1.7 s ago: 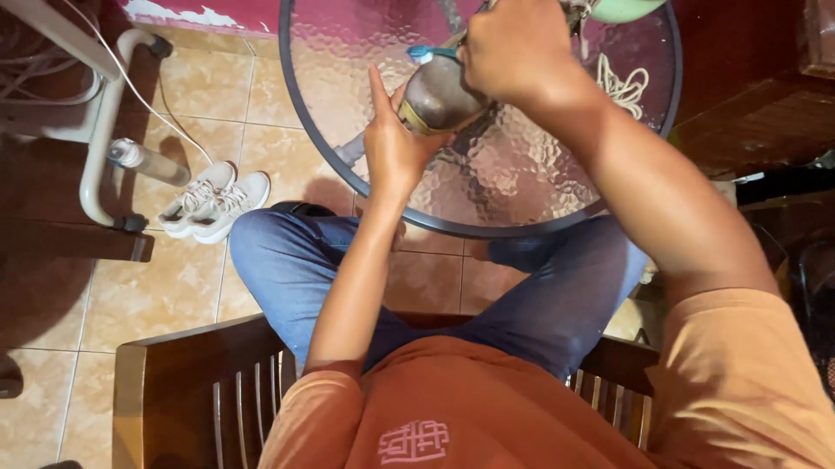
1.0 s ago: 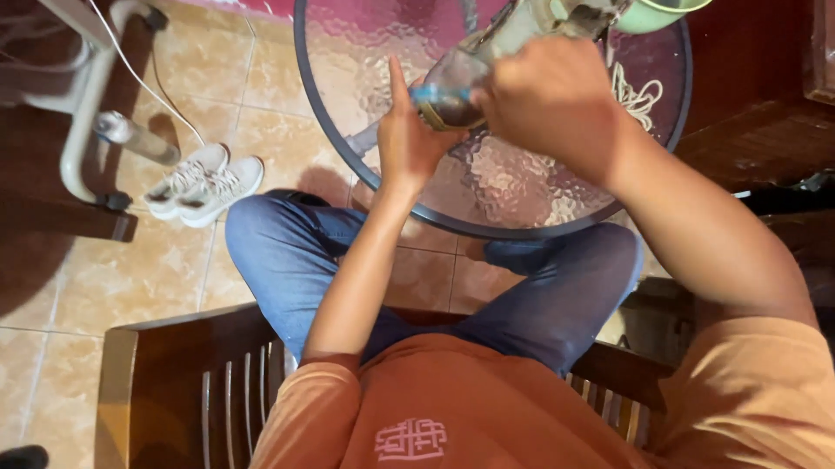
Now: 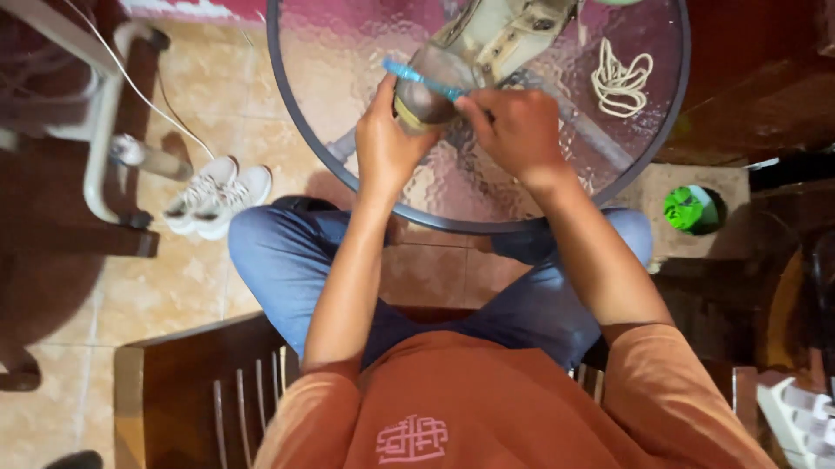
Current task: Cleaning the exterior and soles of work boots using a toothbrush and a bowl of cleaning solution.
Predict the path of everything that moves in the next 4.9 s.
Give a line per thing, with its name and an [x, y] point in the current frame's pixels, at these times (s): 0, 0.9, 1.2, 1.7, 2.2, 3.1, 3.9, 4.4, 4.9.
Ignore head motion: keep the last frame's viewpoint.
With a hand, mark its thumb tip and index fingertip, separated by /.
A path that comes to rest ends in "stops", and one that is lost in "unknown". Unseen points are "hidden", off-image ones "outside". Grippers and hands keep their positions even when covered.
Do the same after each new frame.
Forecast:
unlaced tan work boot: [480, 47] [505, 40] [473, 23] [471, 20] [477, 30] [481, 34] [467, 18] [476, 23] [486, 20]
blue toothbrush: [440, 87] [478, 123] [496, 124] [485, 110] [462, 109] [446, 103] [469, 120] [514, 74] [536, 56]
left hand: [442, 129]/[396, 72] [458, 135]/[423, 65] [450, 122]/[389, 65] [449, 120]/[391, 67] [449, 121]/[392, 67] [454, 121]/[396, 64] [434, 107]/[382, 61] [443, 117]/[388, 61] [452, 116]/[392, 55]
right hand: [460, 100]/[476, 120] [504, 140]/[504, 139] [522, 142]/[519, 144] [509, 123]/[505, 131] [486, 135]/[483, 148] [473, 130]/[476, 142] [490, 150]/[493, 156] [530, 107]/[528, 117] [553, 94]/[546, 105]

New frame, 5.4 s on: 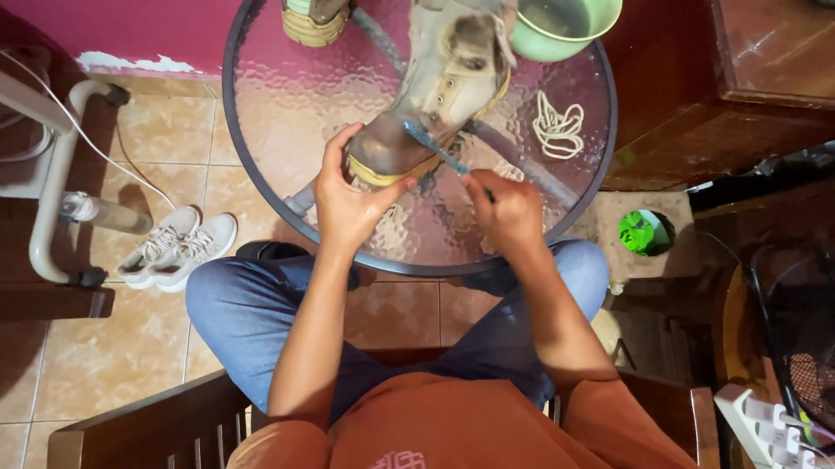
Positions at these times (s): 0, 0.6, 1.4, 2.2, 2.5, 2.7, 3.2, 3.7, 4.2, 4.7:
unlaced tan work boot: [440, 86] [438, 93] [439, 97] [445, 102] [462, 120] [459, 116] [477, 117] [459, 107] [453, 77] [453, 74]
blue toothbrush: [444, 155] [467, 137] [478, 147] [493, 128] [514, 129] [524, 129] [568, 120] [492, 145] [470, 170] [523, 128]
left hand: [415, 183]/[357, 124] [404, 186]/[361, 127] [413, 196]/[367, 123] [432, 216]/[379, 132] [444, 248]/[430, 168] [452, 241]/[428, 161] [490, 271]/[483, 202] [427, 221]/[393, 149] [409, 176]/[346, 96] [398, 159]/[327, 99]
right hand: [462, 179]/[468, 184] [487, 167]/[489, 169] [494, 169]/[495, 175] [509, 163]/[503, 166] [524, 161]/[513, 169] [529, 162]/[518, 170] [558, 156]/[536, 161] [505, 176]/[493, 177] [489, 183]/[488, 176] [605, 2]/outside

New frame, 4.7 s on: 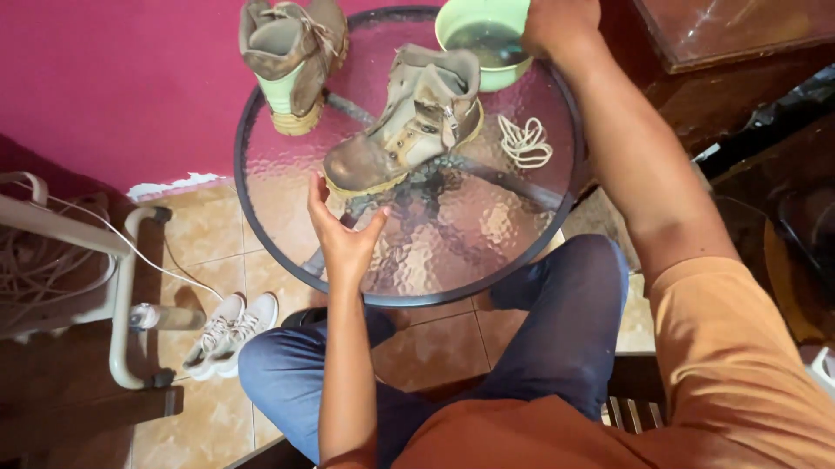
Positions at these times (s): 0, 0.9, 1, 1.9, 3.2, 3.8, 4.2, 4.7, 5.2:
unlaced tan work boot: [411, 128] [411, 128] [414, 127] [410, 122] [411, 124] [419, 119] [392, 104] [393, 98] [399, 100]
blue toothbrush: [485, 153] [554, 60] [562, 76] [474, 185] [446, 135] [452, 106] [401, 63] [425, 76] [406, 76]
left hand: [383, 209]/[314, 177] [383, 202]/[317, 174] [387, 183]/[335, 148] [433, 146]/[434, 107] [407, 113]/[410, 102] [427, 109]/[422, 98] [376, 87]/[365, 75] [401, 85]/[381, 68] [417, 95]/[399, 84]
right hand: [530, 31]/[531, 22] [578, 58]/[577, 56] [587, 70]/[589, 68] [505, 201]/[497, 196] [472, 156]/[471, 155] [479, 131]/[478, 135] [433, 71]/[433, 76] [457, 85]/[454, 91] [433, 85]/[434, 94]

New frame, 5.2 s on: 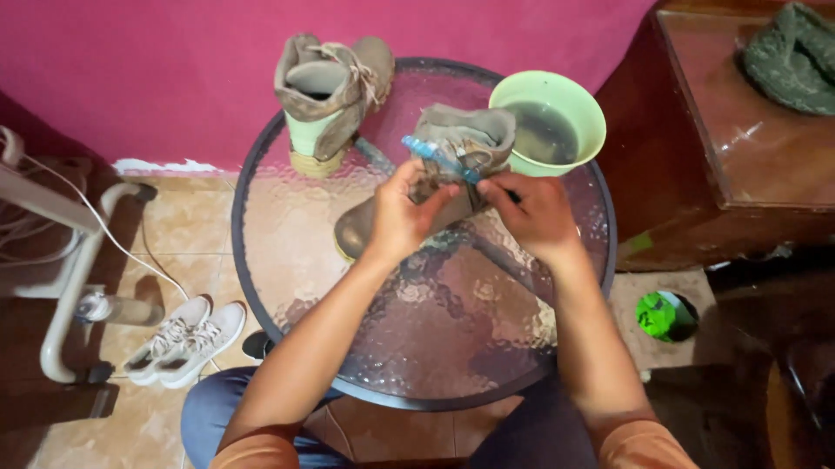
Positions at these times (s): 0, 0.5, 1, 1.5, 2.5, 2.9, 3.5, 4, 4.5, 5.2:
blue toothbrush: [454, 165] [471, 170] [461, 169] [476, 188] [460, 184] [458, 181] [470, 183] [467, 183] [471, 193] [482, 206]
left hand: [462, 187]/[444, 171] [446, 180]/[424, 169] [439, 176]/[422, 160] [446, 180]/[433, 162] [453, 203]/[433, 171] [453, 196]/[429, 170] [452, 198]/[438, 170] [453, 203]/[445, 177] [452, 199]/[437, 171] [449, 201]/[436, 169]
right hand: [483, 184]/[481, 192] [499, 191]/[499, 200] [491, 194]/[492, 205] [514, 206]/[512, 223] [487, 200]/[495, 219] [485, 201]/[496, 221] [498, 200]/[515, 226] [494, 201]/[501, 219] [506, 211]/[527, 239] [514, 219]/[533, 242]

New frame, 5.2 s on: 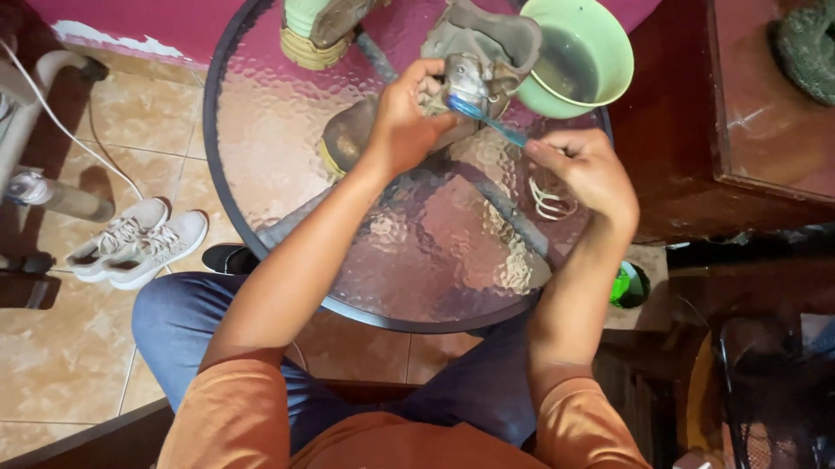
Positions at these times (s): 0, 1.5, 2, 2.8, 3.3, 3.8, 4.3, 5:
unlaced tan work boot: [441, 94] [439, 97] [438, 94] [438, 93] [438, 92] [435, 98] [438, 108] [429, 107]
blue toothbrush: [496, 125] [508, 131] [503, 123] [489, 121] [492, 120] [486, 117] [464, 129] [453, 124]
left hand: [462, 113]/[454, 72] [454, 81]/[437, 105] [452, 79]/[436, 108] [449, 74]/[428, 107] [426, 64]/[442, 64] [426, 54]/[412, 115] [410, 50]/[448, 85] [401, 54]/[444, 72]
right hand: [527, 144]/[543, 171] [536, 147]/[539, 156] [526, 132]/[528, 141] [517, 135]/[518, 144] [519, 135]/[521, 151] [517, 137]/[520, 155] [485, 166]/[492, 187] [468, 163]/[479, 185]

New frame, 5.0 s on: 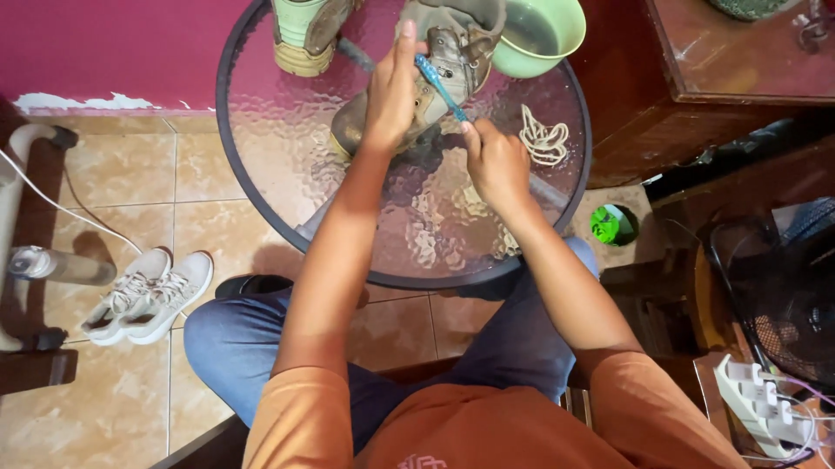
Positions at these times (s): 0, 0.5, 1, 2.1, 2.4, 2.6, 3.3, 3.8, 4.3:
blue toothbrush: [445, 95] [442, 96] [448, 101] [449, 97] [473, 116] [446, 77] [449, 113] [481, 109] [479, 123]
left hand: [403, 32]/[431, 48] [402, 32]/[416, 23] [404, 33]/[417, 26] [405, 34]/[423, 29] [411, 40]/[435, 62] [407, 33]/[429, 70] [404, 35]/[433, 69] [417, 29]/[438, 65] [444, 51]/[415, 90]
right hand: [466, 126]/[478, 146] [460, 127]/[472, 146] [464, 129]/[475, 146] [468, 128]/[482, 144] [488, 151]/[496, 169] [464, 109]/[468, 126] [466, 146]/[474, 175] [502, 144]/[518, 172] [503, 144]/[523, 171]

